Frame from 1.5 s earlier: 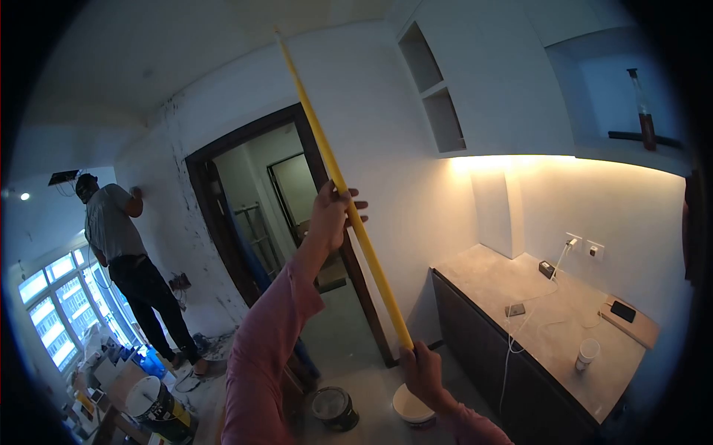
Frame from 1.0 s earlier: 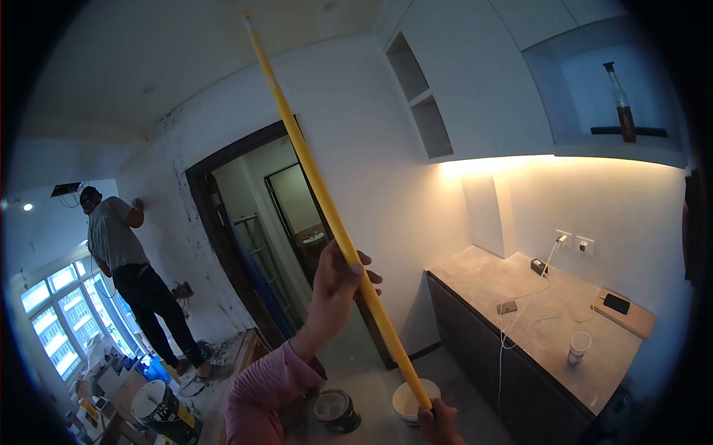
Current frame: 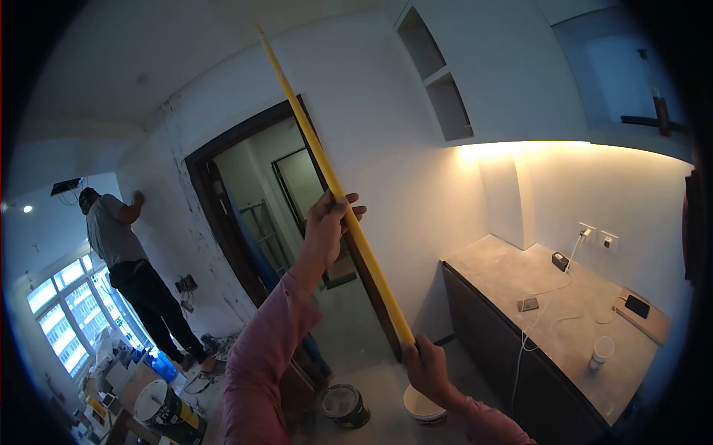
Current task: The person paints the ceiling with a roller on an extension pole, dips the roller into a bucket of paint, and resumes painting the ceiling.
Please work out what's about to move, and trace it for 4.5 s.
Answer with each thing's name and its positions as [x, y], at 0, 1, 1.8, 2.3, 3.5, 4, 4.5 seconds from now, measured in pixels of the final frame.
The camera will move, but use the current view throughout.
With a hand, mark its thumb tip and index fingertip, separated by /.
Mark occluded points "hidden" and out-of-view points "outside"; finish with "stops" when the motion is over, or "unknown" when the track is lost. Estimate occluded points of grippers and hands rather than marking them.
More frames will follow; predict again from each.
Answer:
paint roller on yellow extension pole: [333, 184] [317, 200] [355, 214] [357, 192] [365, 159] [391, 178] [415, 181]
left hand: [343, 198]/[346, 188] [338, 237]/[340, 228] [421, 328]/[405, 304] [397, 253]/[387, 240] [365, 161]/[366, 163] [438, 238]/[428, 225] [483, 268]/[466, 248]
right hand: [405, 346]/[408, 351] [398, 381]/[404, 380] outside/[461, 444] [448, 408]/[452, 406] [425, 289]/[427, 295] [479, 387]/[480, 386] [504, 402]/[501, 401]

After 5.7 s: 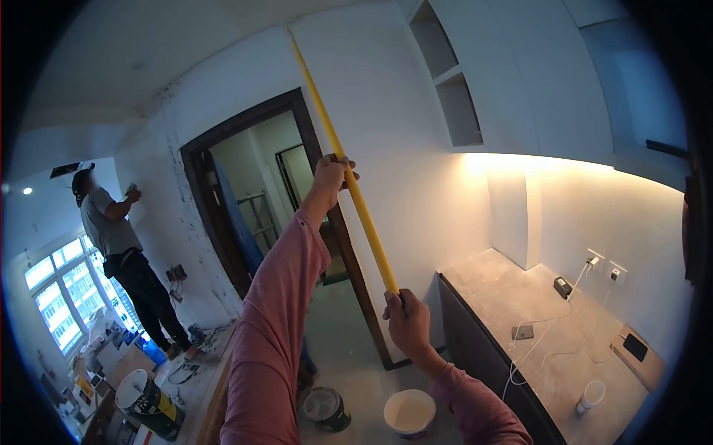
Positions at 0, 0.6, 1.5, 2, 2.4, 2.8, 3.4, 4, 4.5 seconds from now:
paint roller on yellow extension pole: [343, 162] [364, 194] [518, 191] [484, 151] [470, 142] [467, 136] [494, 142] [509, 147] [509, 149]
left hand: [346, 158]/[347, 160] [402, 265]/[392, 252] [518, 196]/[513, 193] [477, 140]/[475, 141] [456, 123]/[456, 125] [441, 111]/[444, 116] [473, 119]/[472, 123] [495, 128]/[491, 127] [497, 132]/[493, 131]
right hand: [392, 295]/[392, 303] [439, 414]/[439, 412] [551, 405]/[548, 406] [535, 321]/[533, 327] [521, 285]/[522, 291] [516, 252]/[515, 261] [542, 286]/[542, 289] [554, 313]/[555, 311] [554, 320]/[554, 319]

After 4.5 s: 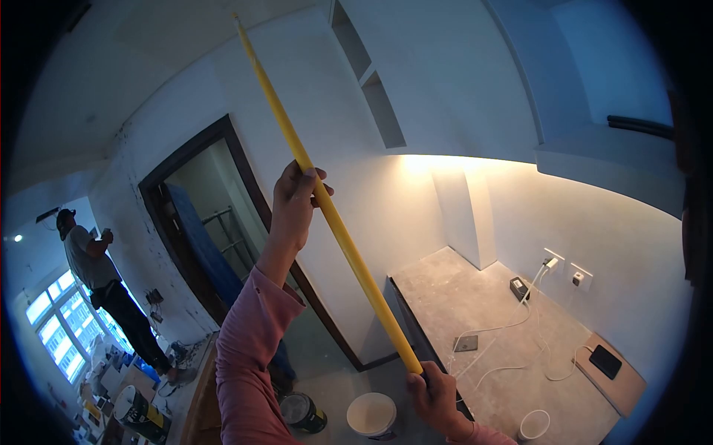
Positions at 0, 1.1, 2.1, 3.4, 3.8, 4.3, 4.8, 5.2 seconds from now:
paint roller on yellow extension pole: [320, 189] [326, 179] [335, 186] [327, 175] [322, 182] [325, 184] [338, 184] [338, 171]
left hand: [310, 169]/[317, 164] [322, 164]/[327, 160] [343, 191]/[347, 182] [329, 170]/[333, 164] [333, 188]/[335, 176] [338, 192]/[339, 180] [350, 190]/[351, 181] [342, 166]/[345, 163]
right hand: [409, 375]/[415, 372] [394, 319]/[402, 320] [417, 367]/[422, 365] [396, 326]/[402, 328] [404, 360]/[409, 358] [411, 366]/[414, 368] [419, 360]/[420, 367] [406, 331]/[409, 334]

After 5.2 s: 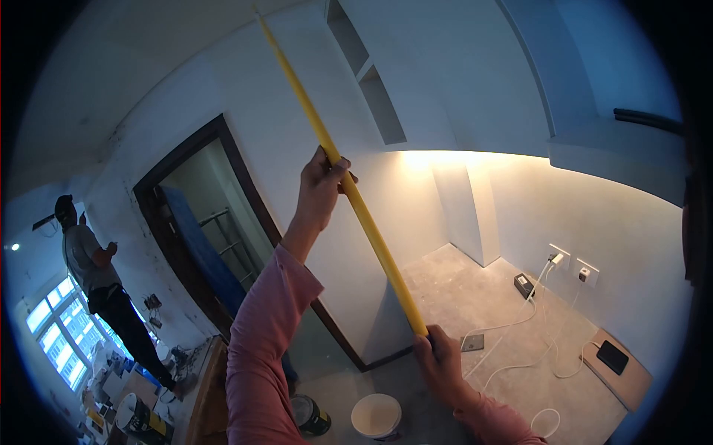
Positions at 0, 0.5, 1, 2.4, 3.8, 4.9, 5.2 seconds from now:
paint roller on yellow extension pole: [340, 167] [340, 149] [357, 163] [344, 142] [357, 156] [330, 175] [322, 179]
left hand: [344, 162]/[347, 158] [337, 136]/[339, 137] [366, 164]/[367, 157] [344, 127]/[345, 128] [367, 155]/[367, 152] [343, 180]/[344, 171] [333, 184]/[335, 175]
right hand: [417, 338]/[420, 340] [402, 277]/[404, 287] [442, 343]/[446, 344] [410, 278]/[409, 290] [448, 343]/[447, 346] [420, 367]/[426, 365] [416, 370]/[421, 368]

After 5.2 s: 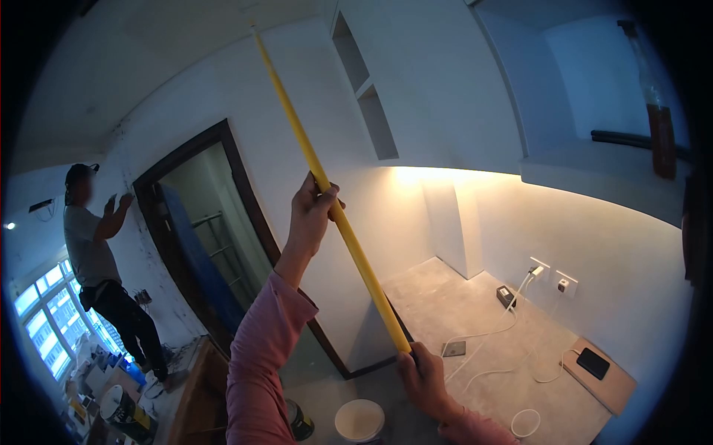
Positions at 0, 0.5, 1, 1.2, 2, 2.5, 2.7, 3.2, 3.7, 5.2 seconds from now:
paint roller on yellow extension pole: [325, 186] [304, 169] [303, 191] [294, 200] [274, 189] [256, 200] [253, 211] [248, 203] [241, 212] hidden
left hand: [334, 190]/[336, 183] [306, 160]/[310, 159] [310, 196]/[312, 186] [304, 208]/[305, 192] [279, 184]/[281, 181] [261, 193]/[264, 188] [258, 215]/[262, 208] [254, 198]/[257, 195] [258, 271]/[245, 240] unknown
right hand: [398, 355]/[403, 355] [354, 293]/[359, 299] [371, 355]/[378, 355] [371, 376]/[377, 375] [321, 313]/[328, 317] [300, 314]/[307, 316] [306, 339]/[313, 340] [290, 317]/[297, 319] [320, 392]/[326, 392] unknown

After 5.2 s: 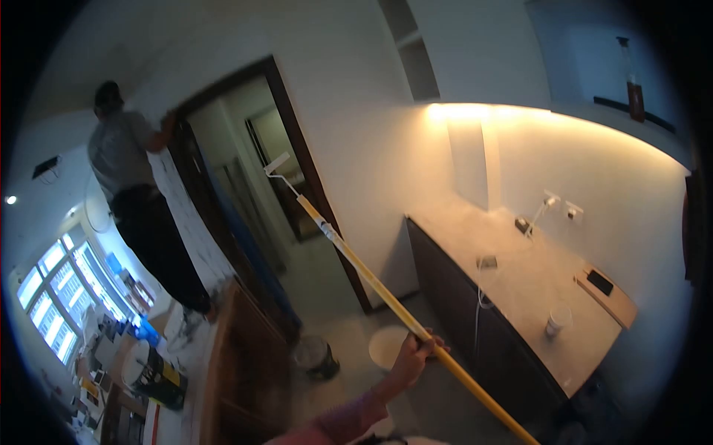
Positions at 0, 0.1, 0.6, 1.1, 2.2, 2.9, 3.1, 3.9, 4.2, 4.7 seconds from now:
paint roller on yellow extension pole: hidden [409, 330] [417, 379] [396, 341] [288, 317] [313, 370] [310, 367] [319, 362] [316, 358] [318, 373]

